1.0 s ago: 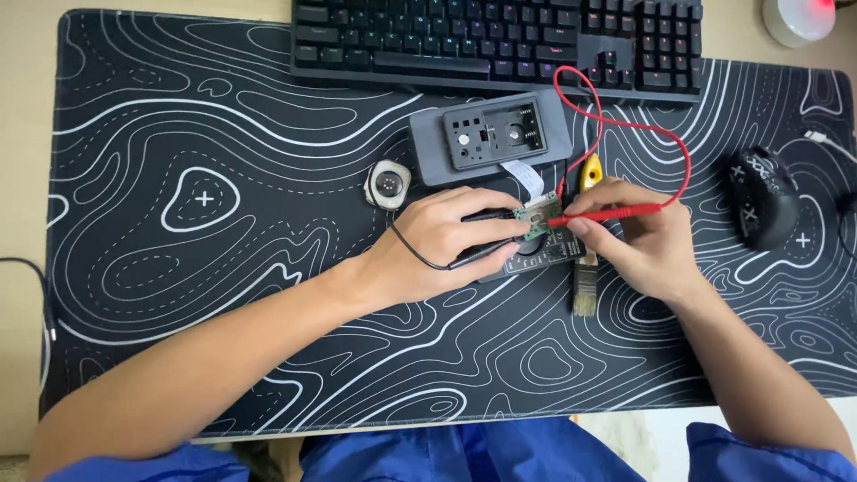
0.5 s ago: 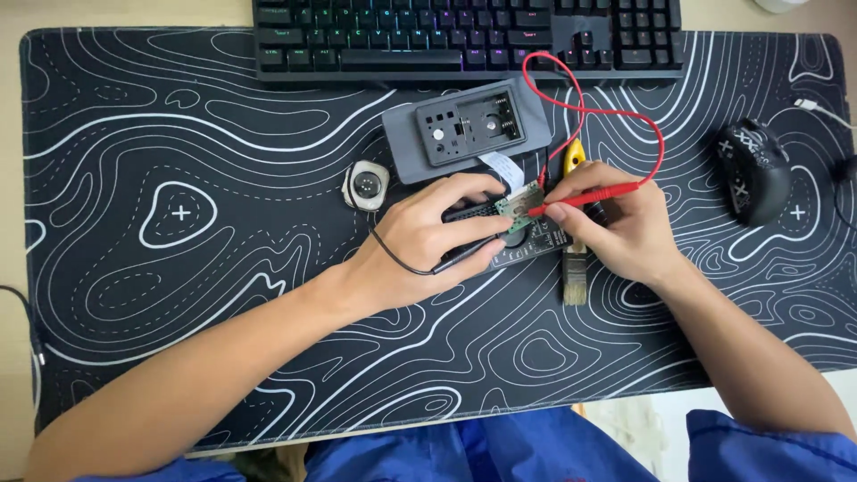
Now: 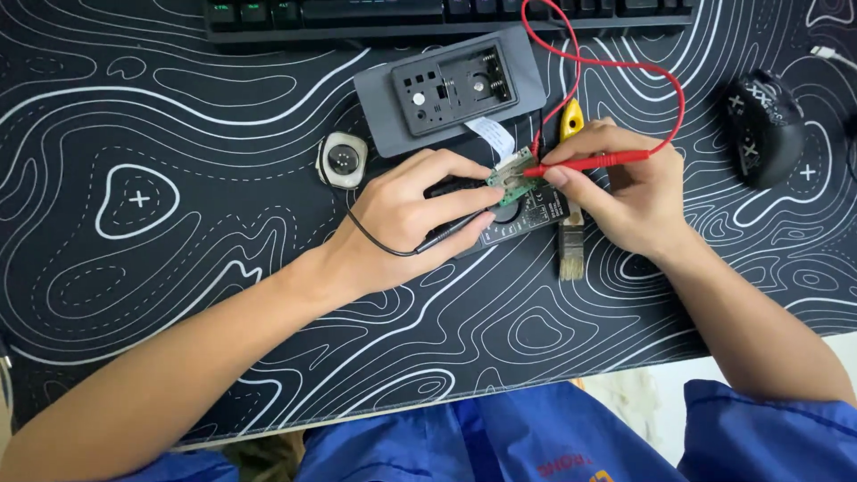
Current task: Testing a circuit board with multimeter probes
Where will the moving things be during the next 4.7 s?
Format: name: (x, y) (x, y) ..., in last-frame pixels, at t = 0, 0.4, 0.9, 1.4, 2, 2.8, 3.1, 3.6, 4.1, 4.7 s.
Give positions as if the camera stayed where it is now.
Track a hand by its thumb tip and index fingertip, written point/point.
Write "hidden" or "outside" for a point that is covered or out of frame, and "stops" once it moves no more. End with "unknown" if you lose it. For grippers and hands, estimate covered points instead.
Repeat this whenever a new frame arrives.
red multimeter probe: (587, 163) (591, 158) (590, 161) (587, 168) (585, 161) (582, 161) (582, 165) (593, 150) (569, 160) (569, 160)
black multimeter probe: (449, 232) (444, 232) (451, 233) (450, 234) (450, 236) (434, 227) (430, 234) (431, 233) (429, 231) (438, 226)
left hand: (490, 209)/(500, 193) (488, 211)/(499, 194) (493, 209)/(500, 195) (490, 207)/(500, 195) (490, 208)/(502, 196) (476, 216)/(494, 194) (472, 219)/(488, 200) (475, 215)/(487, 196) (477, 215)/(486, 194) (483, 212)/(494, 190)
right hand: (547, 170)/(550, 159) (551, 163)/(557, 151) (551, 166)/(553, 155) (547, 172)/(552, 161) (548, 163)/(554, 154) (543, 166)/(548, 155) (546, 173)/(545, 154) (566, 174)/(554, 152) (525, 203)/(532, 169) (524, 204)/(532, 175)

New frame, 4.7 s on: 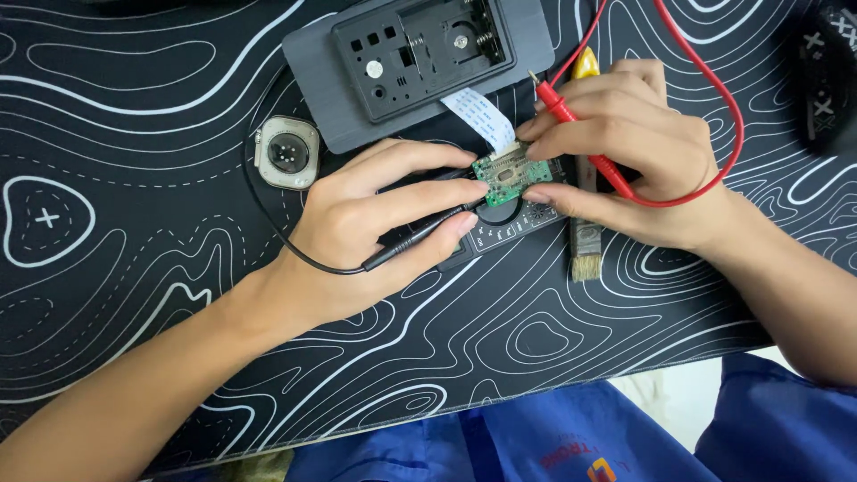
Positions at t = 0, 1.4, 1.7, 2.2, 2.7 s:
red multimeter probe: (584, 139) (602, 145) (583, 145) (584, 148) (586, 141)
right hand: (524, 197)/(534, 159) (555, 191)/(563, 134) (528, 195)/(549, 135) (529, 197)/(550, 135) (527, 200)/(538, 134)

